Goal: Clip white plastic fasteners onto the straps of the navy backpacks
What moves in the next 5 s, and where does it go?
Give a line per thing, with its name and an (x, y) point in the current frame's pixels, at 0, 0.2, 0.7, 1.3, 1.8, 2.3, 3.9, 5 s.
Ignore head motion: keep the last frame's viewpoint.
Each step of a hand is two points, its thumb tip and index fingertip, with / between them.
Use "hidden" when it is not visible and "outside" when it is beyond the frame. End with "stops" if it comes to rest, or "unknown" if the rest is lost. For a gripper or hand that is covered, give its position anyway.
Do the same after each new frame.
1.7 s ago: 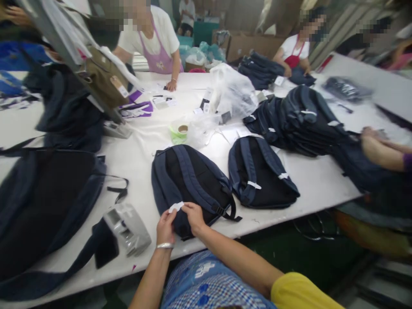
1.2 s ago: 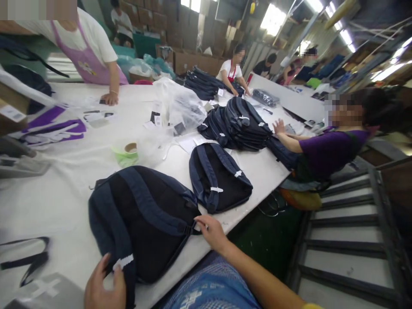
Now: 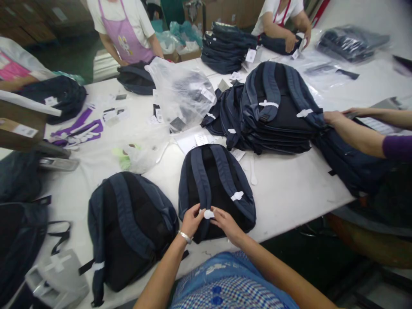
navy backpack: (216, 191) (216, 191) (209, 190) (204, 191) (206, 194) (213, 191) (213, 195) (214, 198)
left hand: (206, 210)/(207, 205) (204, 213)/(202, 206) (199, 212)/(203, 209) (201, 232)/(202, 219) (191, 234)/(188, 220) (216, 239)/(221, 223) (197, 224)/(168, 225) (209, 223)/(188, 215)
right hand: (214, 210)/(209, 207) (208, 209)/(205, 206) (204, 215)/(202, 213) (209, 205)/(206, 207) (220, 216)/(218, 208) (250, 233)/(242, 218) (248, 215)/(235, 207) (218, 224)/(211, 214)

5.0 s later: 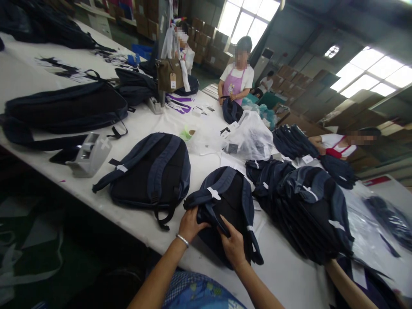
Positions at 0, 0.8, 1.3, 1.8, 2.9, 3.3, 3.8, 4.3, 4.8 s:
left hand: (208, 223)/(200, 202) (201, 219)/(196, 209) (195, 216)/(194, 214) (195, 221)/(190, 210) (180, 225)/(180, 228) (190, 233)/(189, 233) (187, 224)/(190, 232) (178, 233)/(179, 233) (206, 253)/(208, 238)
right hand: (220, 228)/(221, 216) (219, 231)/(220, 218) (217, 231)/(218, 218) (215, 235)/(212, 220) (198, 250)/(197, 230) (206, 243)/(205, 228) (208, 247)/(206, 232) (207, 254)/(198, 239) (208, 264)/(213, 242)

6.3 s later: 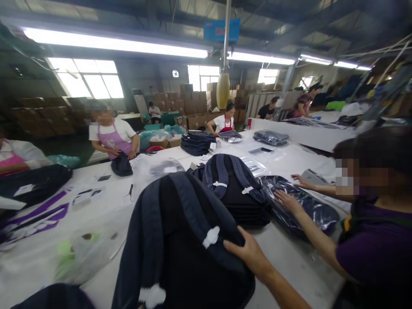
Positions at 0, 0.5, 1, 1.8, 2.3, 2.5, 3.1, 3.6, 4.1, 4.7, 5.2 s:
navy backpack: (51, 298) (51, 298) outside outside outside outside outside hidden hidden outside outside
navy backpack: (183, 249) (224, 174) (233, 168) stops

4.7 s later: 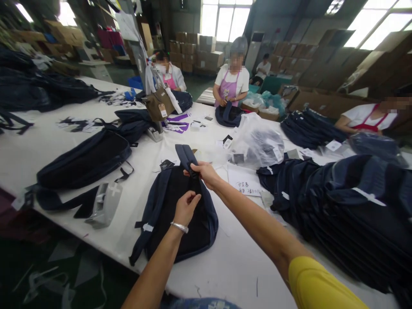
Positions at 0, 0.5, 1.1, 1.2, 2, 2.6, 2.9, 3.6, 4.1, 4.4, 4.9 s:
navy backpack: (180, 210) (178, 205) (178, 201) (178, 201) (180, 200) (181, 201) (179, 202) (178, 204) (179, 205) stops
left hand: (201, 196)/(199, 199) (205, 212)/(202, 218) (205, 204)/(203, 201) (206, 202)/(205, 196) (208, 198)/(209, 198) (210, 203)/(210, 204) (205, 200)/(205, 200) (200, 200)/(203, 199) (201, 212)/(199, 208) (193, 214)/(199, 220) (198, 211)/(201, 211)
right hand: (191, 163)/(189, 165) (189, 166)/(189, 168) (195, 165)/(194, 168) (198, 166)/(196, 170) (203, 166)/(202, 170) (211, 168)/(209, 172) (213, 196)/(211, 196) (204, 220)/(207, 211) (207, 219)/(206, 213) (208, 219)/(207, 212) (207, 222)/(204, 221)

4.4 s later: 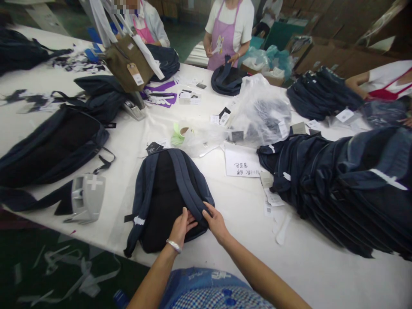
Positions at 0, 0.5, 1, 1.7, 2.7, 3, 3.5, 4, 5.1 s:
navy backpack: (171, 197) (172, 198) (171, 197) (173, 214) (175, 213) (174, 212) (176, 215) stops
white plastic fastener: hidden hidden hidden (280, 219) (249, 234) (244, 230) (212, 249) hidden (185, 232)
left hand: (186, 207)/(194, 210) (192, 202)/(195, 201) (196, 200)/(195, 200) (200, 224)/(200, 222) (200, 227)/(200, 225) (200, 227)/(200, 224) (199, 230)/(200, 228) (201, 230)/(199, 229) (200, 231)/(195, 228)
right hand: (203, 210)/(202, 202) (202, 213)/(199, 211) (209, 217)/(213, 205) (280, 219)/(282, 217) (250, 238)/(252, 233) (249, 237)/(247, 238) (218, 256)/(218, 257) (206, 236)/(203, 240) (202, 239)/(202, 235)

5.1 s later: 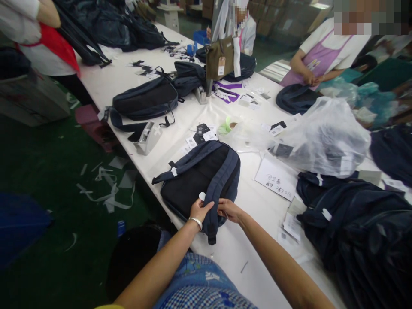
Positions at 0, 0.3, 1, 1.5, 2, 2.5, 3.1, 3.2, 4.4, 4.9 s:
white plastic fastener: (202, 197) (200, 199) (203, 201) (204, 201) (202, 202) (201, 202) (200, 204) (200, 204) (203, 205) (205, 203)
left hand: (215, 202)/(210, 200) (213, 201)/(209, 201) (210, 203)/(205, 200) (203, 204)/(206, 202) (202, 203)/(201, 202) (202, 205)/(202, 203) (202, 203)/(200, 203) (202, 203)/(201, 203) (200, 206)/(202, 205) (201, 202)/(198, 200)
right hand: (214, 209)/(214, 207) (212, 207)/(213, 207) (211, 203)/(211, 204) (208, 201)/(208, 202) (207, 203)/(208, 205) (205, 203)/(204, 204) (205, 204)/(204, 203) (205, 204)/(205, 204) (203, 207)/(204, 205) (207, 204)/(207, 205)

